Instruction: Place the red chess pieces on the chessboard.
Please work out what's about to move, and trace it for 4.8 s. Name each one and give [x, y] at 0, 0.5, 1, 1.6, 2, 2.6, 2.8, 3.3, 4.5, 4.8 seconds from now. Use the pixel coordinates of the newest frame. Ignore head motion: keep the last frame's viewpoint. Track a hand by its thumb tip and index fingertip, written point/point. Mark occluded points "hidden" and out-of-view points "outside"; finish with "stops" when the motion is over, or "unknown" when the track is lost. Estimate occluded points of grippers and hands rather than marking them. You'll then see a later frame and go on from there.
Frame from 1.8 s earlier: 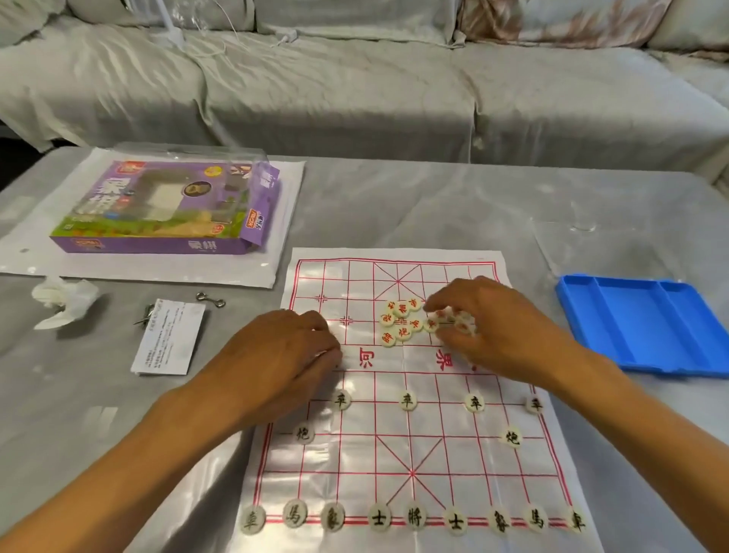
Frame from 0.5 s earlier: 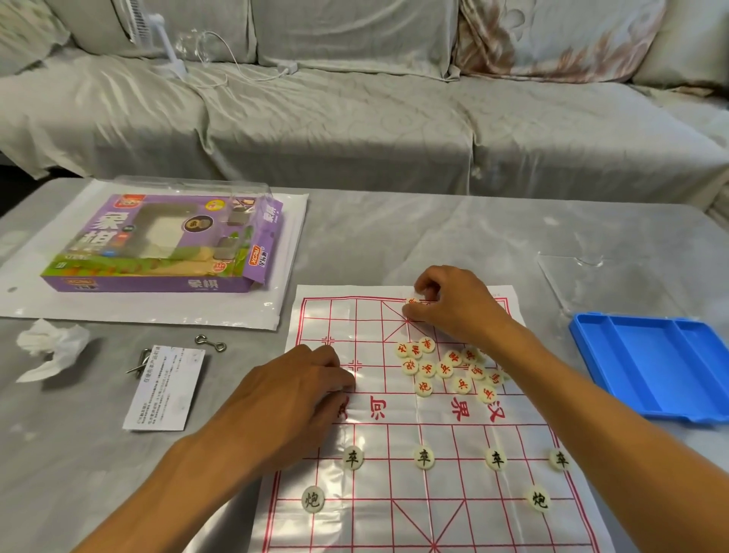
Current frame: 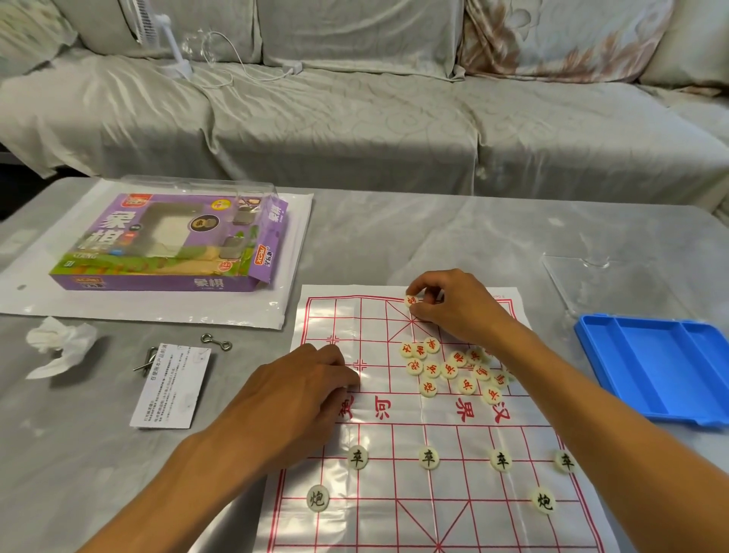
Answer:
red chariot chess piece: [432, 344] [432, 344] [432, 344] [432, 344] [432, 344] [434, 346] [468, 317] [512, 305] stops
red advisor chess piece: hidden [511, 371] [511, 371] [511, 371] [511, 371] [511, 371] [511, 371] [511, 371] [513, 374] [468, 307]
left hand: [349, 382]/[367, 378] [351, 390]/[362, 376] [368, 403]/[377, 356] [369, 405]/[376, 358] [366, 406]/[376, 360] [368, 408]/[379, 366] [367, 406]/[377, 360] [366, 408]/[378, 362] [370, 415]/[379, 360] [371, 414]/[378, 359]
right hand: [409, 303]/[407, 290] [479, 324]/[482, 300] [466, 302]/[462, 284] [407, 304]/[409, 294] [403, 301]/[405, 288] [426, 351]/[420, 332] [461, 321]/[459, 307] [509, 305]/[506, 294] [511, 381]/[504, 357] [463, 312]/[469, 298]

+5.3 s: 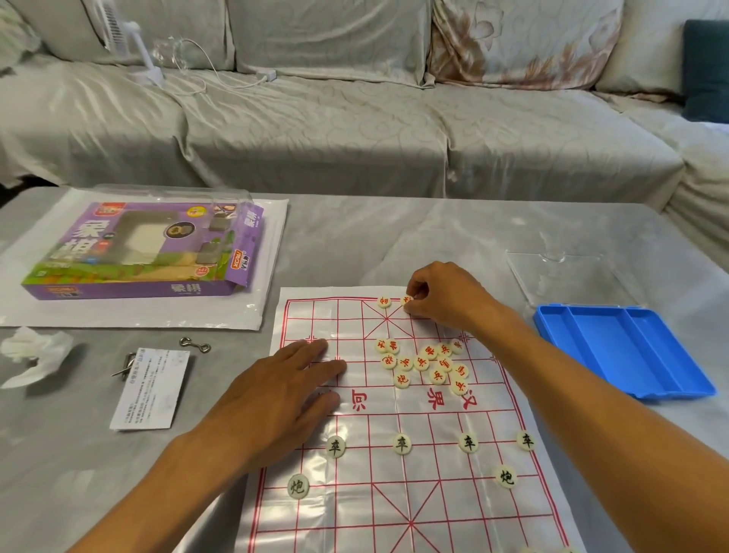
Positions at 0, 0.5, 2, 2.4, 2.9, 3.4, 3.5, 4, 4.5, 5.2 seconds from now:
red advisor chess piece: [382, 345] [382, 345] [382, 345] [382, 345] [376, 344] [370, 343] [368, 335] [361, 300] stops
right hand: [405, 302]/[407, 292] [424, 331]/[422, 316] [397, 364]/[388, 342] [407, 343]/[387, 336] [380, 337]/[367, 328] [368, 347]/[360, 333] [366, 338]/[361, 322] [359, 300]/[357, 289] [357, 298]/[360, 287] [419, 278]/[417, 274]

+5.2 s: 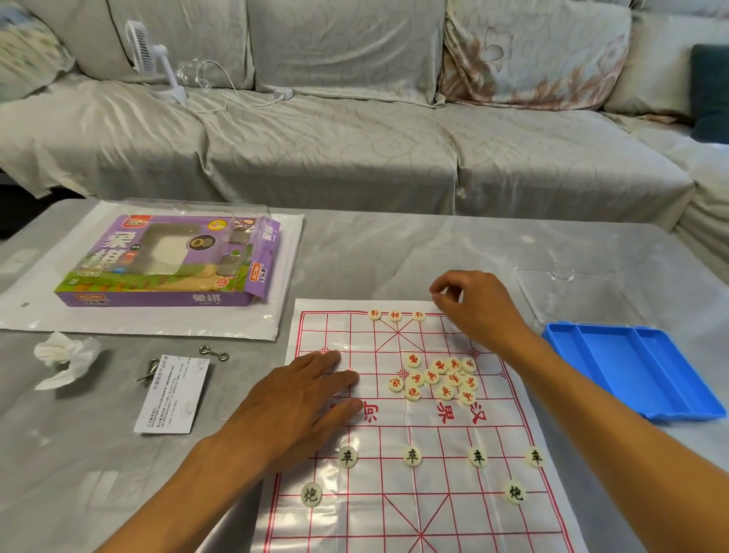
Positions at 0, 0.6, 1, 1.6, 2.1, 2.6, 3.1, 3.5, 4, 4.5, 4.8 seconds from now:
red soldier chess piece: [431, 375] [431, 375] [432, 379] [434, 384] [417, 372] [313, 372] [301, 371] stops
left hand: [359, 404]/[363, 365] [361, 405]/[365, 367] [360, 407]/[364, 366] [346, 386]/[351, 362] [333, 396]/[340, 336] [303, 382]/[301, 318] [294, 417]/[298, 355] stops
right hand: [430, 293]/[429, 289] [433, 374]/[431, 360] [419, 382]/[414, 364] [422, 387]/[415, 353] [405, 377]/[399, 341] [301, 374]/[294, 339] [295, 376]/[287, 338] [286, 378]/[284, 335] [420, 383]/[402, 370] [408, 390]/[405, 362] [409, 388]/[406, 365]

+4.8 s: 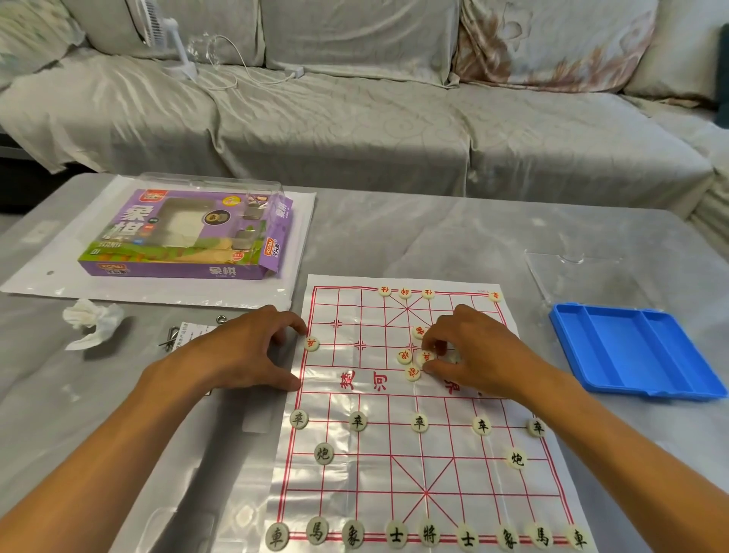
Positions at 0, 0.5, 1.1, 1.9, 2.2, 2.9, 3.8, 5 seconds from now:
red soldier chess piece: [425, 357] [363, 341] stops
red horse chess piece: hidden hidden hidden [455, 352] [457, 354] [438, 352] [439, 354] [408, 313]
right hand: [417, 360]/[414, 339] [355, 341]/[356, 327] [352, 344]/[355, 330] [457, 342]/[447, 327] [451, 355]/[445, 343] [432, 355]/[426, 338] [431, 359]/[424, 342] [395, 314]/[391, 290]

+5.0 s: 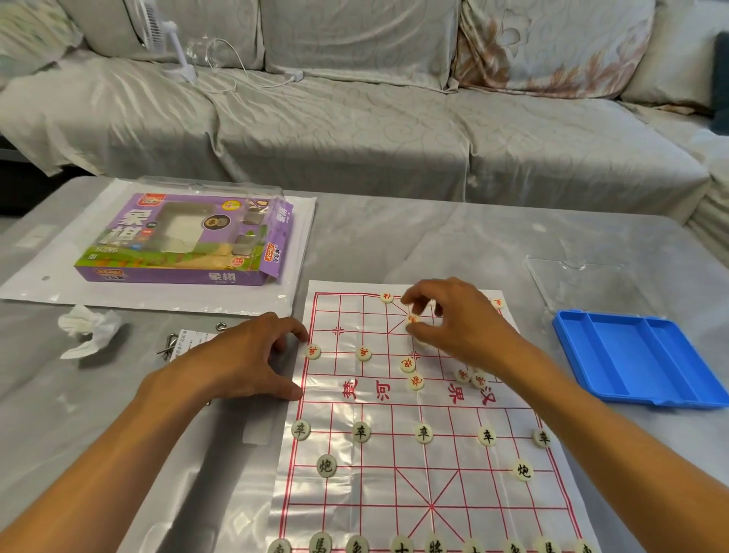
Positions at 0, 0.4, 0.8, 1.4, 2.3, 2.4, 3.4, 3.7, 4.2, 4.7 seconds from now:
red horse chess piece: [412, 320] [360, 294] [345, 296] stops
red cannon chess piece: [416, 382] [416, 382] [416, 382] [416, 382] [416, 382] [416, 382] [421, 379] [424, 376] [362, 324] [337, 330]
right hand: [398, 321]/[394, 297] [351, 294]/[351, 277] [332, 297]/[334, 277] [331, 297]/[334, 278] [468, 374]/[461, 348] [464, 374]/[460, 348] [407, 381]/[407, 362] [411, 380]/[412, 361] [350, 328]/[349, 305] [328, 334]/[327, 310]

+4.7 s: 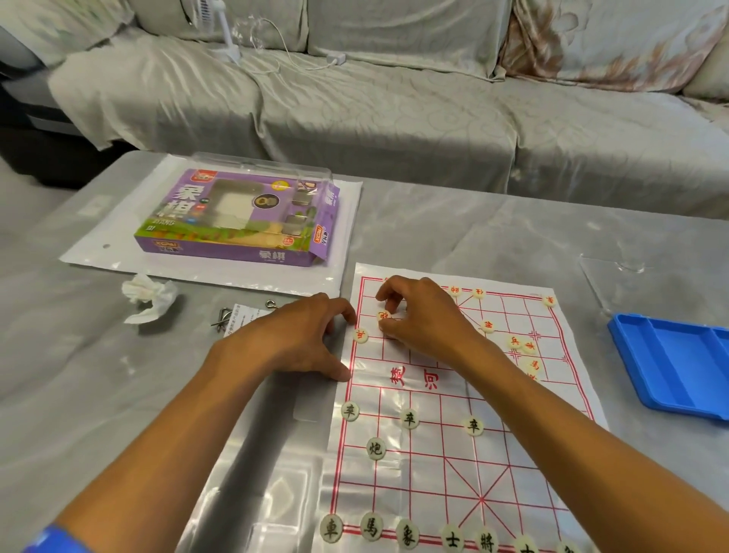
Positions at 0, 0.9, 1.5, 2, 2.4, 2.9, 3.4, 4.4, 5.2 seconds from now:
red elephant chess piece: [486, 326] [491, 326] [475, 296] [410, 284] stops
red horse chess piece: hidden hidden hidden hidden hidden [535, 366] [535, 366] [536, 370] [528, 296]
right hand: [375, 319]/[375, 295] [481, 326]/[488, 315] [461, 296]/[468, 284] [401, 279]/[409, 271] [437, 281]/[443, 260] [533, 348]/[524, 328] [530, 343]/[527, 333] [538, 376]/[522, 353] [522, 296]/[526, 286]

